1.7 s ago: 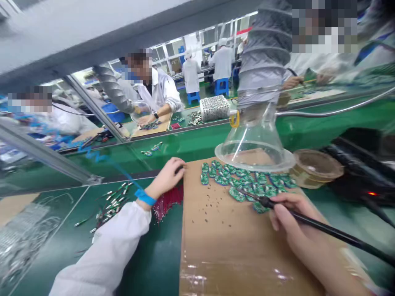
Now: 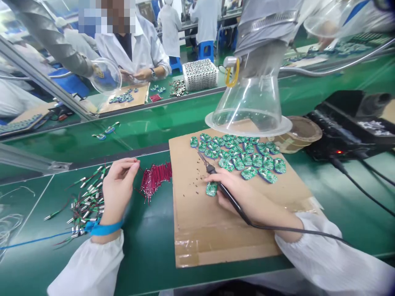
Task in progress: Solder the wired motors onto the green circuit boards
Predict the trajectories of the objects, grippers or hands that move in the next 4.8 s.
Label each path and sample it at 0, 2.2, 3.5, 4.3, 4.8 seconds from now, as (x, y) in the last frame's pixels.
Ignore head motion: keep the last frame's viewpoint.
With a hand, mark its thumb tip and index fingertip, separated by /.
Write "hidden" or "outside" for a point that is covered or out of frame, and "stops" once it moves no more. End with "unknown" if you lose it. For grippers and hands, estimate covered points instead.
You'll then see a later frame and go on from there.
black soldering iron: (227, 194) hidden (245, 208) (264, 194) (265, 204)
silver solder wire: (9, 224) outside (163, 175) (189, 185) (184, 188)
left hand: (138, 166)/(137, 166) (14, 211)/(3, 208) (158, 172)/(164, 166) (188, 187)/(186, 190) (182, 191)/(179, 195)

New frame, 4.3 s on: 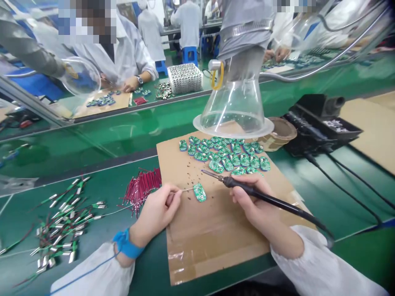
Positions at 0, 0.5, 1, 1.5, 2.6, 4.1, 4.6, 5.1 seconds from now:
black soldering iron: (254, 192) (256, 202) (255, 216) (252, 218) (252, 203) (250, 204) (253, 204) (254, 204)
silver solder wire: (180, 192) (180, 198) (183, 201) (185, 202) (187, 191) (187, 192) (175, 201) outside
left hand: (179, 193)/(177, 196) (173, 198)/(170, 202) (177, 201)/(172, 207) (179, 202)/(174, 209) (182, 192)/(179, 197) (181, 193)/(178, 198) (165, 207)/(162, 211) outside
right hand: (234, 189)/(236, 181) (236, 199)/(238, 195) (230, 209)/(229, 205) (229, 211)/(228, 207) (227, 198)/(229, 191) (225, 199)/(226, 192) (228, 195)/(229, 191) (235, 198)/(236, 191)

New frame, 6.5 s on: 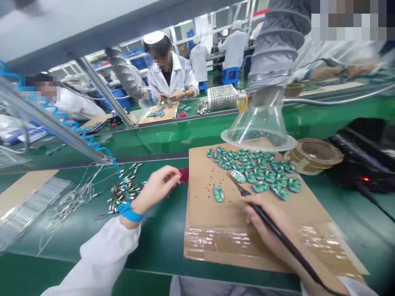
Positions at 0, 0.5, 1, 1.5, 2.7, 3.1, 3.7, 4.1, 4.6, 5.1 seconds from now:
black soldering iron: (267, 220) (265, 205) (273, 202) (270, 207) (267, 208) (268, 208) (267, 208) (274, 206) (271, 210) (269, 209)
short red wire: (180, 175) (212, 189) (211, 194) stops
left hand: (180, 178)/(180, 180) (211, 192)/(210, 194) (209, 197)/(209, 199) (210, 200)/(206, 204) (210, 198)/(206, 202) stops
right hand: (247, 205)/(241, 199) (249, 199)/(253, 188) (254, 196)/(257, 193) (250, 200)/(252, 201) (244, 202)/(246, 201) (246, 201)/(247, 200) (245, 202)/(247, 201) (253, 200)/(254, 200) (245, 203)/(247, 202) (244, 202)/(246, 201)

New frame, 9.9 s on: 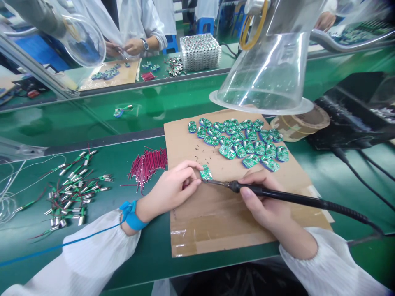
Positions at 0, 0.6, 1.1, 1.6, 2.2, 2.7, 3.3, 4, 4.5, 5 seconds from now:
black soldering iron: (269, 193) (271, 191) (269, 192) (269, 191) (271, 189) (268, 187) (269, 187) (276, 186) (260, 183) (217, 183)
green circuit board: (206, 173) (206, 174) (206, 173) (206, 173) (205, 173) (205, 174) (205, 173) (206, 174) (204, 181) (200, 179)
short red wire: (200, 178) (200, 178) (200, 178) (200, 177) (199, 178) (200, 178) (200, 177) (200, 178) (191, 172) hidden
left hand: (198, 182)/(194, 188) (198, 181)/(194, 187) (198, 181)/(194, 187) (198, 179)/(193, 186) (197, 181)/(192, 187) (197, 180)/(193, 186) (198, 180)/(193, 186) (198, 180)/(193, 186) (175, 170)/(178, 161) (98, 180)/(100, 180)
right hand: (240, 188)/(242, 185) (240, 187)/(243, 184) (238, 186)/(241, 184) (237, 186)/(240, 183) (240, 183)/(243, 181) (238, 181)/(240, 180) (239, 182)/(241, 181) (251, 179)/(252, 178) (232, 177)/(225, 168) (209, 185)/(196, 175)

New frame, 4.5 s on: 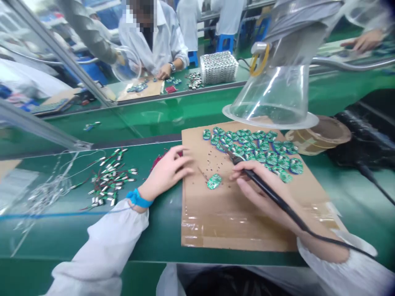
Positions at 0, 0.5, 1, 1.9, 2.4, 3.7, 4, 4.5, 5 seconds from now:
black soldering iron: (265, 188) (226, 186) (231, 186) (242, 188) (239, 190) (286, 177) (277, 179) stops
short red wire: (202, 173) hidden hidden (207, 163) stops
small wired motor: hidden (125, 173) (156, 164) hidden hidden (199, 174) (202, 174) stops
left hand: (189, 170)/(192, 163) (128, 172)/(129, 173) (152, 156)/(156, 156) (217, 187)/(217, 188) (218, 187)/(218, 191) (212, 173)/(210, 176) stops
right hand: (240, 181)/(233, 172) (218, 187)/(207, 177) (215, 184)/(210, 171) (223, 181)/(222, 183) (220, 184)/(223, 184) (262, 173)/(264, 172) (254, 176)/(257, 178) (250, 177)/(253, 177) (250, 177)/(253, 178)

